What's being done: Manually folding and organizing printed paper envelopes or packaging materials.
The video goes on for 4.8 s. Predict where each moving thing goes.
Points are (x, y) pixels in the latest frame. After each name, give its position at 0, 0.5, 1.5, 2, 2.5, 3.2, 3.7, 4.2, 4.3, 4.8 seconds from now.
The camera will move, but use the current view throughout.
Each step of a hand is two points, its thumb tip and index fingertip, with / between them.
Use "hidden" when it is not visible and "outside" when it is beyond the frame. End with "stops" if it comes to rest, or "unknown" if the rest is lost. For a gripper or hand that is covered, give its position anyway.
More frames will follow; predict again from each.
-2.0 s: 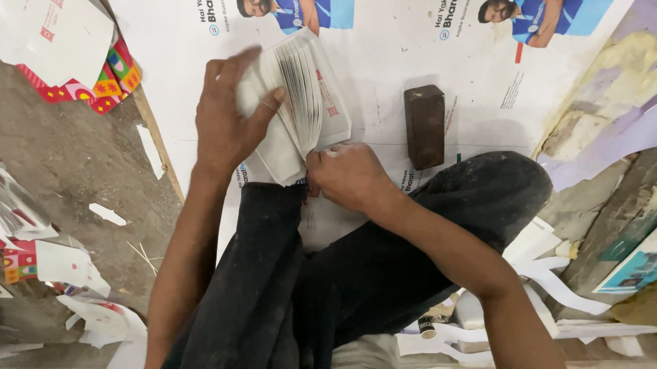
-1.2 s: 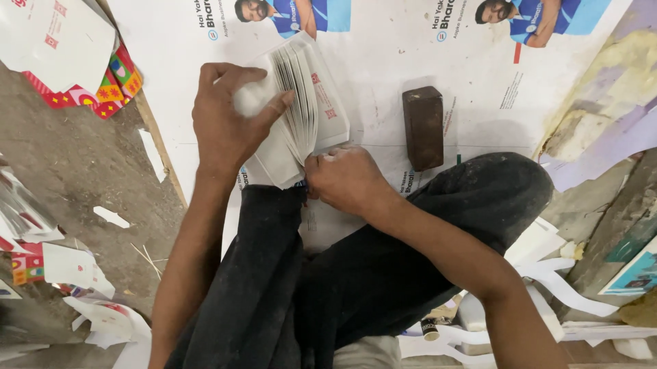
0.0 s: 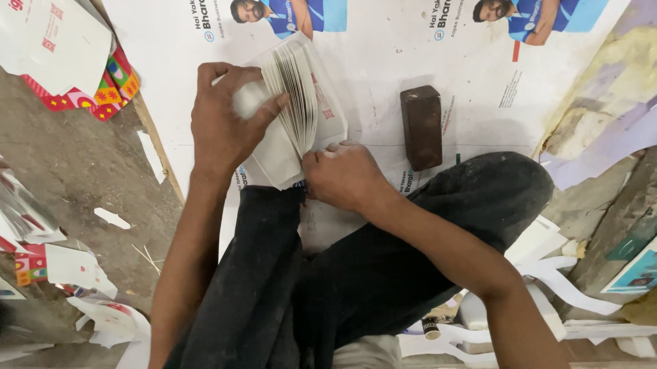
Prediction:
first stack of white printed envelopes: (279, 111) (277, 111) (284, 114) (305, 77) (141, 138) outside (20, 211) stops
second stack of white printed envelopes: (333, 119) (333, 119) (333, 119) (333, 119) (333, 119) (333, 119) (333, 119) (333, 119) (333, 119) (290, 89)
left hand: (286, 103)/(262, 81) (264, 101)/(258, 75) (275, 102)/(250, 61) (232, 194)/(194, 163) (37, 207)/(4, 207) outside (94, 186)/(76, 172) (244, 125)/(220, 133) (246, 128)/(222, 137) (298, 125)/(291, 124)
right hand: (309, 185)/(320, 169) (307, 177)/(318, 166) (296, 170)/(313, 152) (338, 89)/(351, 49) unknown

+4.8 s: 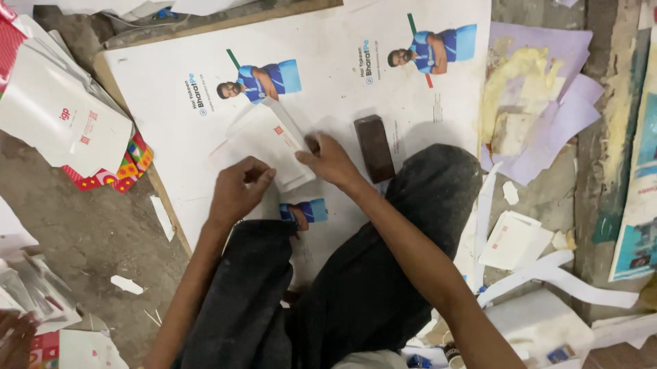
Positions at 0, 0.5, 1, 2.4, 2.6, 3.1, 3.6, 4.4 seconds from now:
left hand: (271, 170)/(266, 171) (281, 168)/(263, 180) (288, 156)/(264, 163) (250, 141)/(249, 132) (246, 139)/(224, 113) (252, 139)/(249, 137) (253, 141)/(246, 133) (255, 141)/(245, 131)
right hand: (299, 157)/(312, 137) (284, 191)/(290, 190) (294, 195)/(297, 192) (292, 194)/(296, 189) (293, 195)/(296, 190) (294, 202)/(297, 191) (294, 195)/(297, 190) (292, 196)/(295, 188)

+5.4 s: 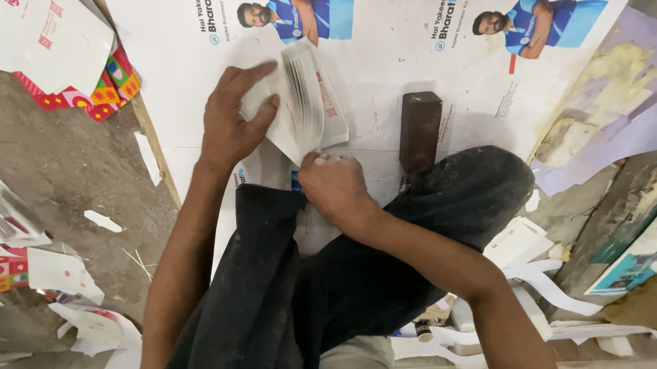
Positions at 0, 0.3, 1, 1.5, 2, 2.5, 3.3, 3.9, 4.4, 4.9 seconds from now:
left hand: (275, 101)/(271, 65) (295, 102)/(276, 82) (283, 97)/(270, 64) (291, 100)/(271, 81) (292, 98)/(280, 88) (294, 98)/(272, 68) (283, 94)/(260, 48) (292, 95)/(270, 64) (295, 100)/(270, 78) (295, 99)/(272, 79)

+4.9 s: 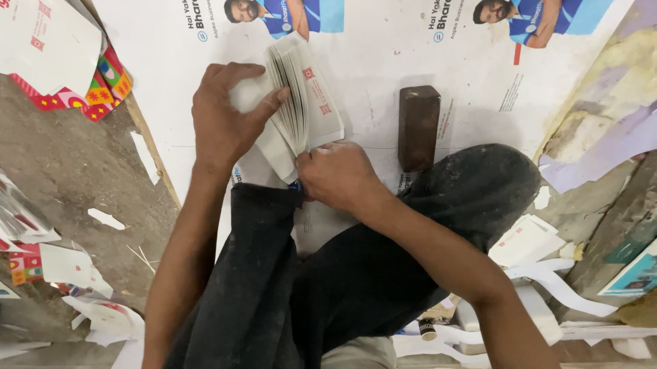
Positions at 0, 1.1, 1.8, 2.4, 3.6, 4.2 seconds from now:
second stack of white printed envelopes: (286, 103) (285, 102) (285, 100) (282, 105) (279, 108) (275, 111)
left hand: (284, 95)/(260, 76) (283, 93)/(257, 72) (270, 92)/(252, 54) (265, 93)/(252, 47) (265, 99)/(258, 53) (273, 85)/(256, 53)
right hand: (309, 177)/(316, 168) (305, 180)/(315, 167) (306, 173)/(315, 170) (306, 151)/(322, 136) (308, 152)/(329, 165) (309, 171)/(322, 164)

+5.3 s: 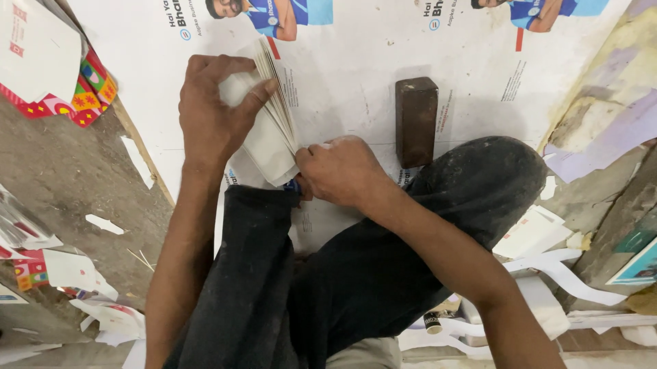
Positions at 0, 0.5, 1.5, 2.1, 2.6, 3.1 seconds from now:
second stack of white printed envelopes: (263, 113) (262, 114) (164, 323) outside outside hidden
left hand: (275, 86)/(250, 69) (267, 91)/(243, 57) (211, 233)/(207, 220) outside outside outside
right hand: (303, 173)/(316, 165) (301, 172)/(314, 163) (232, 243)/(214, 225) outside outside (161, 186)/(159, 171)

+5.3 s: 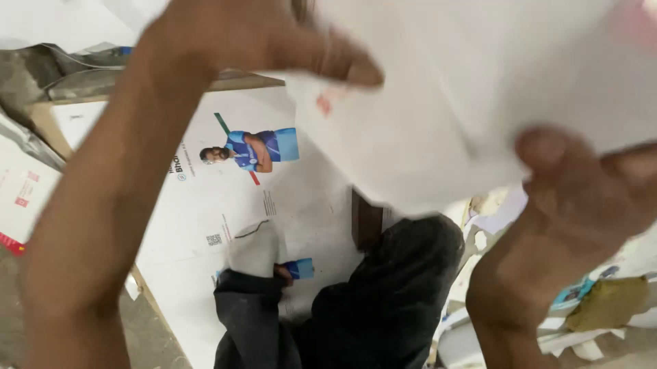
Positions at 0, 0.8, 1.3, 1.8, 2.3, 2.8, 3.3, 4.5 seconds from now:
stack of white envelopes with colorful flaps: (462, 92) (238, 211) (257, 209) (227, 222) (239, 218) (248, 231) (261, 234) (249, 218)
left hand: (345, 131)/(342, 64) (209, 227)/(163, 210) (223, 233)/(208, 203) (219, 265)/(159, 212) (222, 240)/(176, 211) (228, 242)/(202, 212) (234, 273)/(211, 255) (221, 243)/(194, 258)
right hand: (513, 116)/(558, 56) (305, 219)/(277, 201) (282, 235)/(291, 187) (267, 254)/(274, 181) (266, 234)/(273, 186) (257, 240)/(265, 193) (275, 223)/(270, 209) (289, 237)/(305, 217)

